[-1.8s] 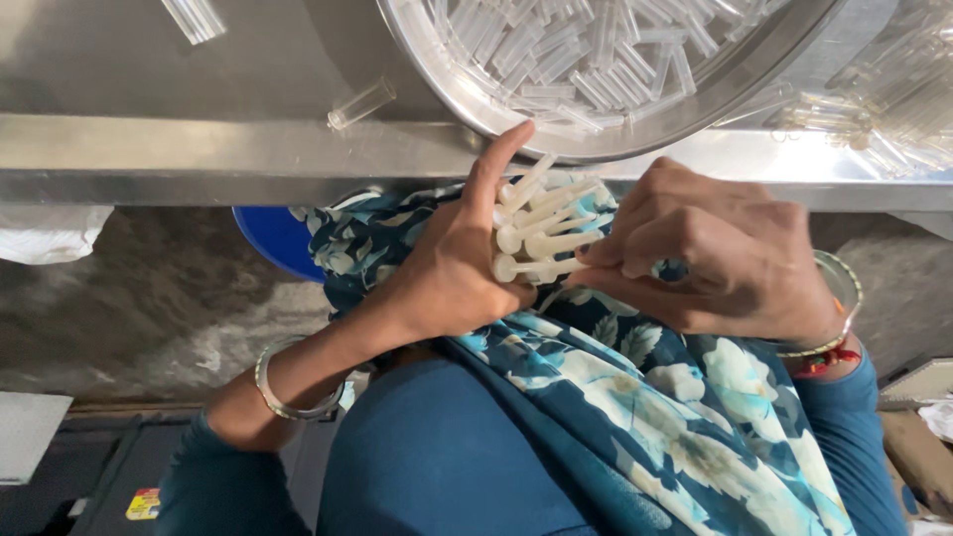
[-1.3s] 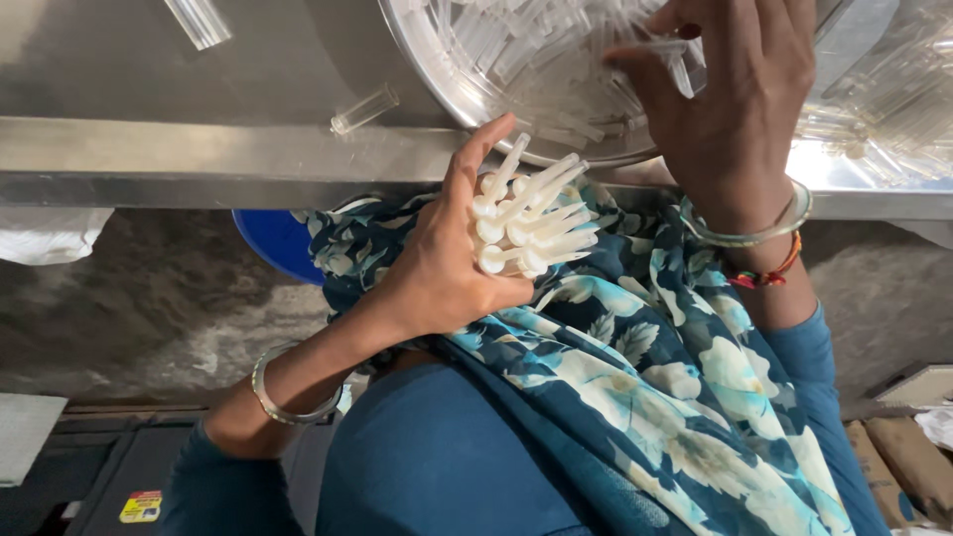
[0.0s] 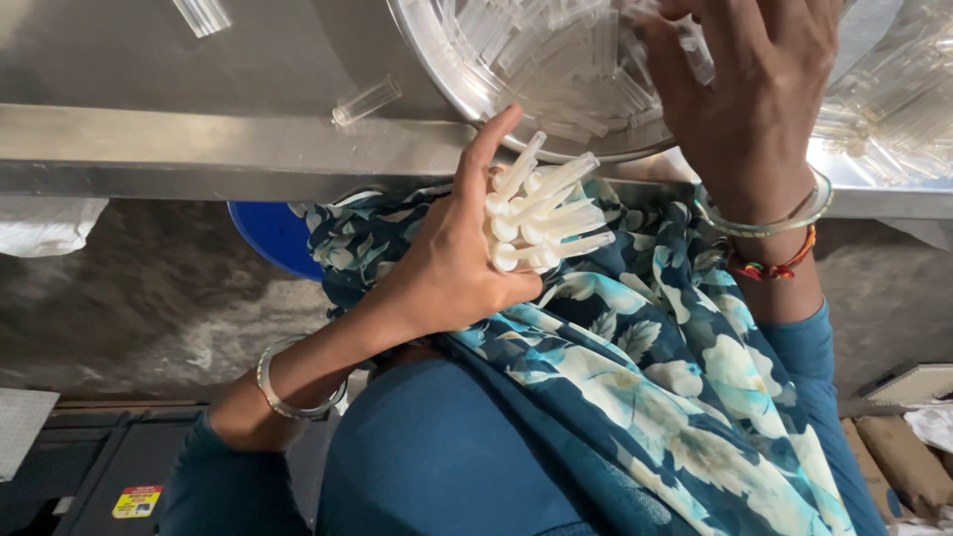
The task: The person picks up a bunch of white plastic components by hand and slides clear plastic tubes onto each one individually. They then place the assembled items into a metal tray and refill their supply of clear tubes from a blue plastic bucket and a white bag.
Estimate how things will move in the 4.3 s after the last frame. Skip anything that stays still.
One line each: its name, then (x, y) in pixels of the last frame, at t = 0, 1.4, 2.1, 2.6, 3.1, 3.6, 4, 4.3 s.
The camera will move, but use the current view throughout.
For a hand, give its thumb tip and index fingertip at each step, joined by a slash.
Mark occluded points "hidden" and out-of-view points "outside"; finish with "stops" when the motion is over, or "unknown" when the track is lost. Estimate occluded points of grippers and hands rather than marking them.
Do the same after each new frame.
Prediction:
right hand: (669, 53)/(683, 38) (620, 211)/(619, 175) (637, 43)/(643, 17) (672, 61)/(685, 37) (597, 48)/(590, 20) (597, 265)/(595, 235) (581, 250)/(619, 240) (559, 278)/(577, 256)

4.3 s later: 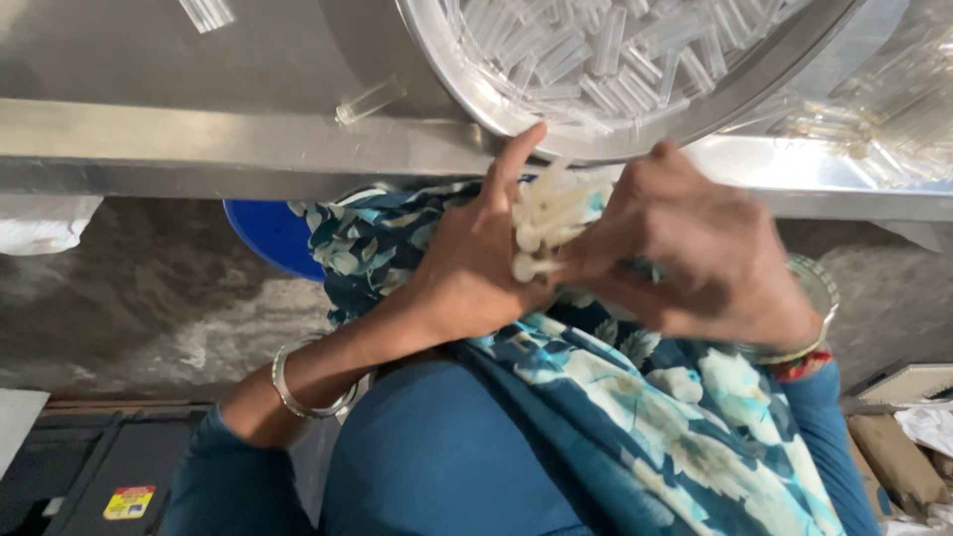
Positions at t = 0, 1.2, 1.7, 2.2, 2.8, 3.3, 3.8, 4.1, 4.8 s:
bunch of white plastic nozzles: (549, 220) (513, 199) (511, 201) (526, 223) (491, 205) (498, 206) (508, 212) (503, 212) (492, 204)
clear plastic tube: hidden (601, 14) (585, 207) (569, 239) hidden hidden hidden hidden hidden
clear plastic tube: hidden hidden hidden hidden (610, 65) (596, 200) (584, 232) (562, 248) hidden
left hand: (552, 275)/(521, 119) (526, 271)/(500, 106) (523, 269)/(499, 101) (526, 280)/(505, 111) (514, 273)/(475, 102) (516, 276)/(482, 104) (518, 288)/(500, 104) (513, 289)/(498, 104) (514, 277)/(479, 104)
right hand: (563, 277)/(582, 256) (633, 55)/(642, 28) (621, 229)/(609, 199) (591, 253)/(627, 237) (628, 88)/(637, 61) (617, 210)/(629, 183) (590, 254)/(648, 237) (578, 243)/(622, 245) (644, 65)/(638, 40)

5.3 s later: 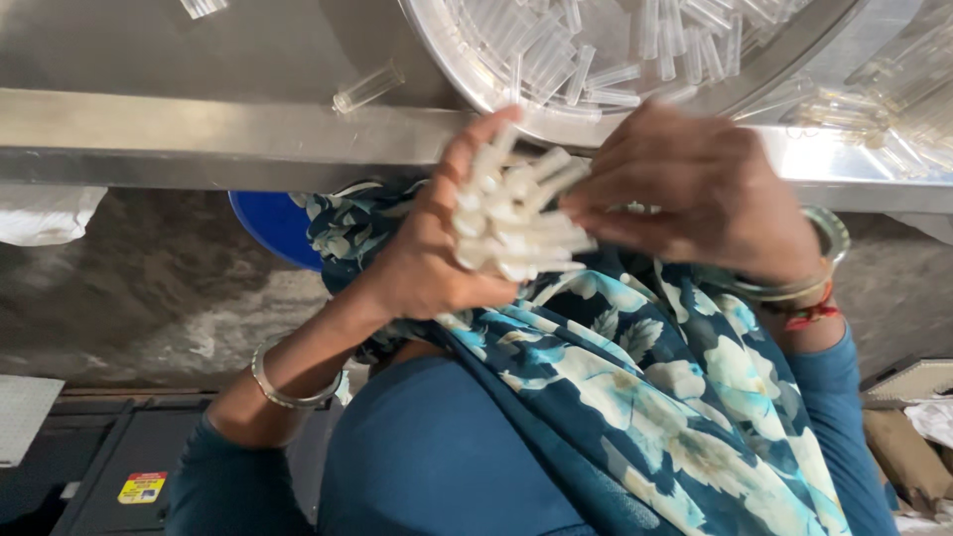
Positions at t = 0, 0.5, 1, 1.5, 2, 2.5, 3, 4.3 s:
bunch of white plastic nozzles: (512, 213) (478, 194) (471, 193) (472, 189) (494, 211) (473, 193) (485, 203) (529, 247)
clear plastic tube: hidden hidden (584, 47) (618, 164) (559, 234) (554, 198) (558, 213) hidden
clear plastic tube: hidden hidden hidden hidden hidden (622, 166) (548, 244) (577, 301)
left hand: (510, 287)/(502, 109) (506, 271)/(464, 102) (499, 270)/(463, 96) (498, 265)/(462, 93) (508, 282)/(486, 126) (502, 266)/(453, 108) (504, 269)/(466, 121) (540, 288)/(518, 140)
right hand: (588, 219)/(588, 193) (632, 84)/(597, 64) (626, 95)/(595, 84) (644, 161)/(641, 131) (578, 235)/(580, 213) (638, 151)/(639, 125) (553, 256)/(566, 223) (594, 245)/(671, 219)

